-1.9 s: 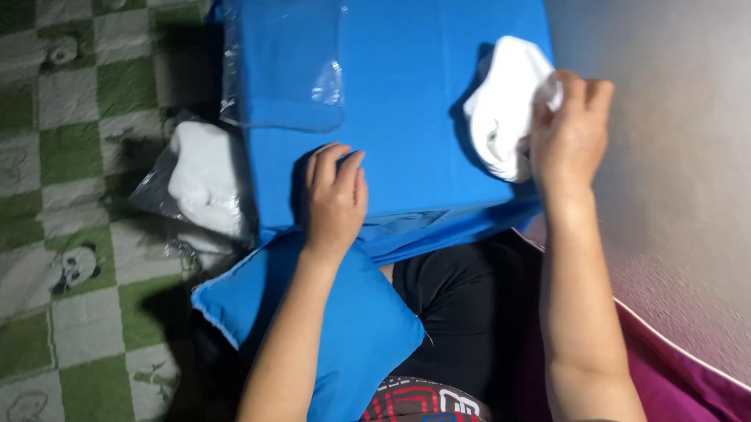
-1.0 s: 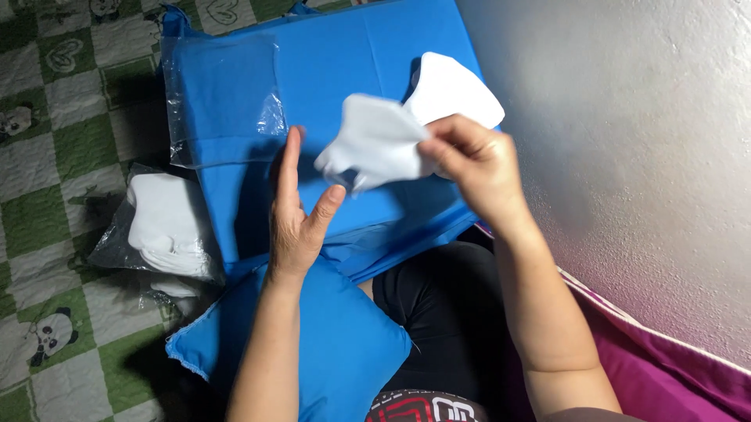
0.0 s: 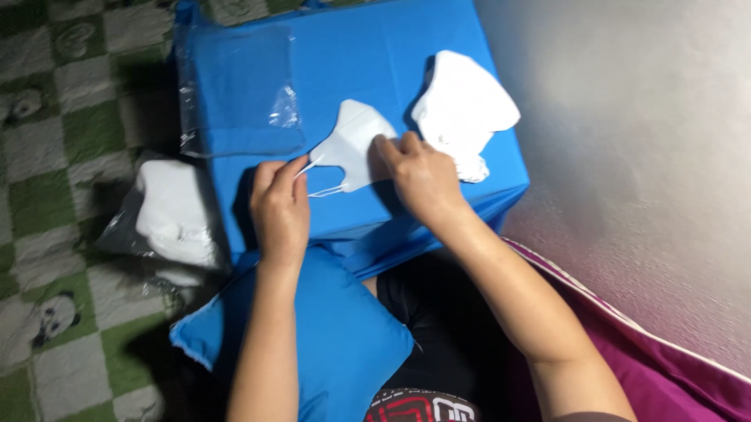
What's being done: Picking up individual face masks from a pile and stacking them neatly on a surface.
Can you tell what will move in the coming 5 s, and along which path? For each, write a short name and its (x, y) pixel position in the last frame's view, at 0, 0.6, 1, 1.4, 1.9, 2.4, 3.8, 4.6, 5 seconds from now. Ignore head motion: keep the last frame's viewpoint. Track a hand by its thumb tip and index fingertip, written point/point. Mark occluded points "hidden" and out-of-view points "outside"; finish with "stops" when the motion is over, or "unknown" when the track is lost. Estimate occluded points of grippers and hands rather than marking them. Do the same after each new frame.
white face mask: (466, 101) (466, 101) (454, 95) (453, 94) (454, 94) (429, 96) (341, 142) (332, 144) (332, 144)
left hand: (301, 173)/(304, 156) (303, 169)/(296, 156) (302, 168)/(298, 155) (302, 169)/(299, 156) (303, 170)/(301, 157) (301, 169)/(296, 154) (306, 170)/(301, 151) (315, 166)/(300, 153) (316, 167)/(300, 153)
right hand: (398, 154)/(381, 139) (486, 106)/(506, 68) (487, 107)/(502, 81) (488, 109)/(499, 85) (489, 110)/(497, 92) (481, 116)/(489, 99) (402, 150)/(386, 141) (482, 110)/(498, 80) (480, 114)/(496, 77)

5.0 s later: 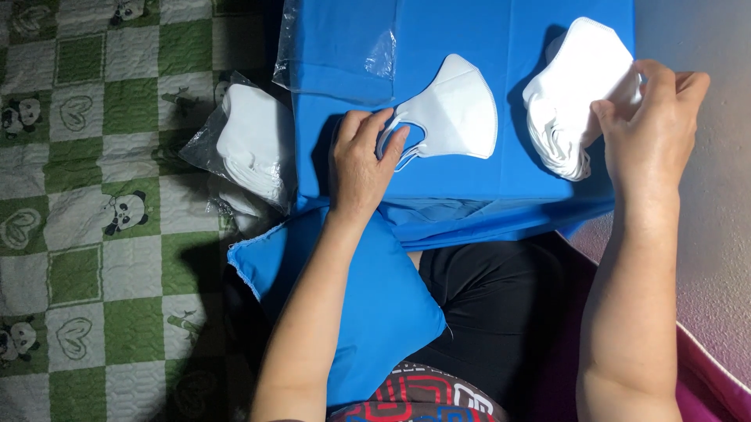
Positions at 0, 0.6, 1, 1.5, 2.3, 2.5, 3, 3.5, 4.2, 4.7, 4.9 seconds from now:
white face mask: (586, 75) (585, 73) (540, 100) (461, 104) (453, 109) (453, 109) (453, 109) (453, 109) hidden hidden hidden
white face mask: hidden hidden (585, 73) (585, 73) (585, 73) (585, 73) (578, 75) (578, 78) (464, 100) (452, 107) (450, 108)
left hand: (405, 130)/(391, 111) (404, 132)/(390, 111) (397, 129)/(386, 96) (387, 120)/(383, 88) (398, 130)/(388, 105) (397, 129)/(387, 104) (403, 129)/(387, 104) (407, 134)/(384, 103) (397, 130)/(393, 91) (393, 132)/(388, 99) (392, 133)/(384, 94)
right hand: (599, 108)/(637, 68) (619, 101)/(638, 71) (584, 116)/(596, 112) (502, 131)/(519, 83) (505, 134)/(504, 104) (607, 103)/(623, 61) (595, 110)/(635, 69) (622, 98)/(640, 67) (509, 126)/(527, 78) (500, 125)/(486, 109) (497, 126)/(480, 113)

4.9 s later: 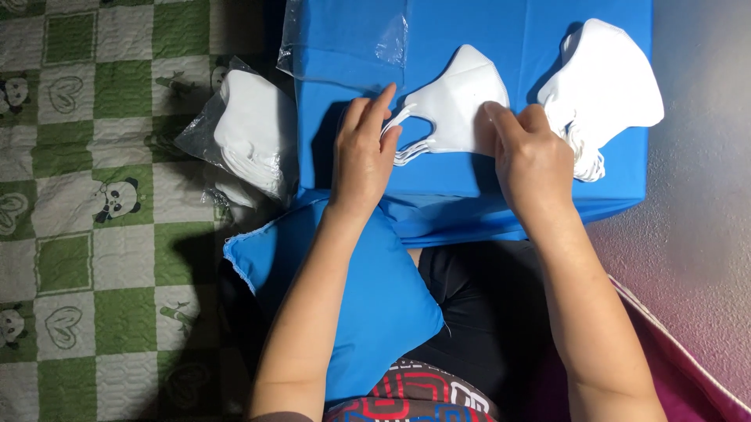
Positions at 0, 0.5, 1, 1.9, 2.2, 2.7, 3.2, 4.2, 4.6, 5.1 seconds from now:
white face mask: (607, 80) (607, 80) (605, 69) (497, 88) (469, 99) (463, 102) stops
white face mask: hidden hidden hidden (608, 77) (608, 77) (608, 77) (608, 77) (603, 71) (601, 80) (502, 110)
left hand: (400, 126)/(394, 86) (407, 124)/(377, 76) (407, 123)/(376, 76) (427, 127)/(415, 72) (395, 116)/(399, 87) (399, 124)/(401, 93) (409, 124)/(394, 89) (408, 124)/(397, 91) (410, 126)/(396, 92) (451, 149)/(432, 80)
right hand: (509, 123)/(492, 110) (617, 105)/(670, 59) (608, 112)/(662, 65) (527, 124)/(544, 76) (517, 124)/(525, 82) (508, 121)/(493, 107) (582, 107)/(594, 66) (609, 114)/(667, 72) (648, 98)/(653, 96) (548, 137)/(545, 121)

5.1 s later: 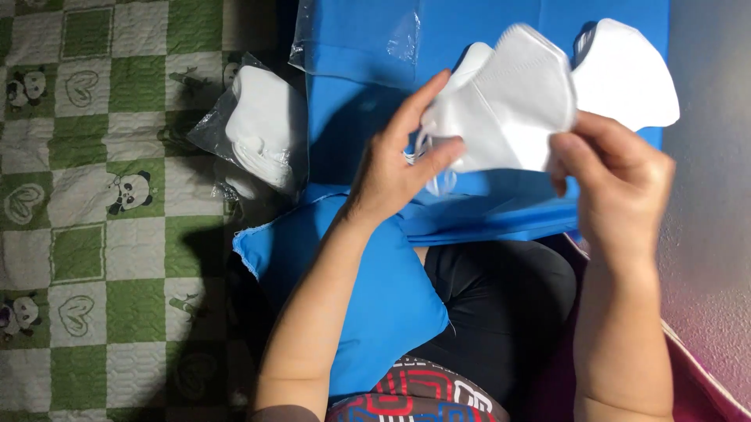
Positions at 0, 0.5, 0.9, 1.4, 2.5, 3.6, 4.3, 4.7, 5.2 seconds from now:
white face mask: (512, 108) (481, 98) (477, 99) (478, 102) (478, 102) hidden hidden hidden hidden
white face mask: (625, 74) (625, 74) (625, 74) (625, 74) (566, 92) (478, 98) stops
left hand: (459, 147)/(441, 77) (416, 119)/(416, 87) (410, 121)/(411, 89) (418, 118)/(407, 88) (438, 140)/(425, 78) (409, 123)/(413, 90) (421, 120)/(411, 92) stops
right hand: (558, 136)/(555, 120) (530, 121)/(525, 92) (521, 130)/(505, 112) (625, 110)/(696, 62) (605, 117)/(618, 109) (523, 124)/(507, 110) (618, 113)/(704, 56) (617, 113)/(681, 66) (619, 119)/(675, 62)

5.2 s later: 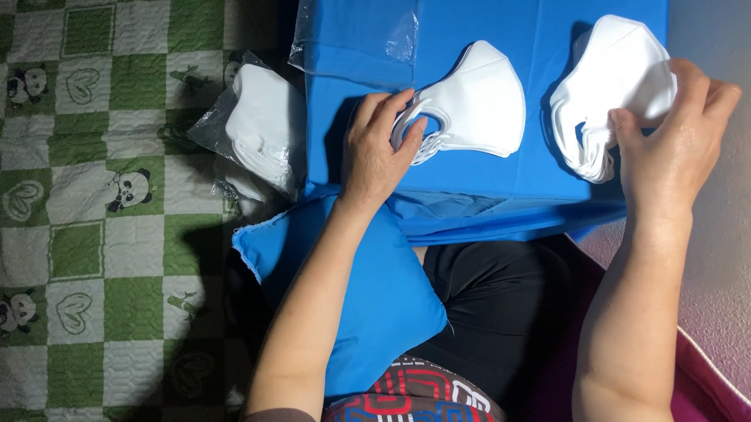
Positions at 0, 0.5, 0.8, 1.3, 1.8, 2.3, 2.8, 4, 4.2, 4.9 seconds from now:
white face mask: (616, 71) (625, 73) (573, 93) (484, 93) (480, 98) (482, 98) (482, 98) hidden hidden hidden
white face mask: hidden hidden hidden (618, 80) (618, 80) (618, 80) (615, 75) (500, 91) (487, 96) (483, 98)
left hand: (420, 121)/(412, 92) (419, 120)/(409, 88) (453, 147)/(434, 74) (415, 118)/(416, 78) (410, 125)/(416, 92) (414, 113)/(407, 83) (415, 114)/(410, 85) (420, 109)/(421, 68) (416, 108)/(420, 77) (417, 120)/(418, 90)
right hand: (619, 121)/(674, 65) (680, 97)/(686, 92) (619, 115)/(633, 96) (529, 124)/(534, 90) (525, 120)/(508, 109) (639, 103)/(686, 58) (623, 116)/(678, 73) (541, 126)/(561, 82) (529, 131)/(542, 92) (525, 138)/(515, 119)

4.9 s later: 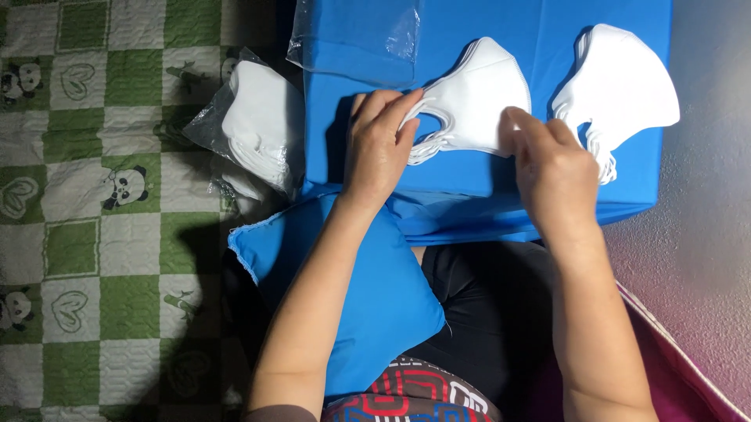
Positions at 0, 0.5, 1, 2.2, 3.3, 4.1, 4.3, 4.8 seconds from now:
white face mask: (622, 82) (622, 82) (619, 75) (490, 95) stops
left hand: (417, 119)/(419, 89) (422, 115)/(413, 86) (420, 113)/(412, 84) (421, 114)/(424, 80) (402, 106)/(396, 80) stops
right hand: (526, 138)/(516, 119) (622, 112)/(700, 64) (624, 119)/(676, 77) (539, 132)/(537, 95) (615, 117)/(678, 69) (612, 120)/(682, 63) (612, 118)/(684, 65) (620, 115)/(672, 87)

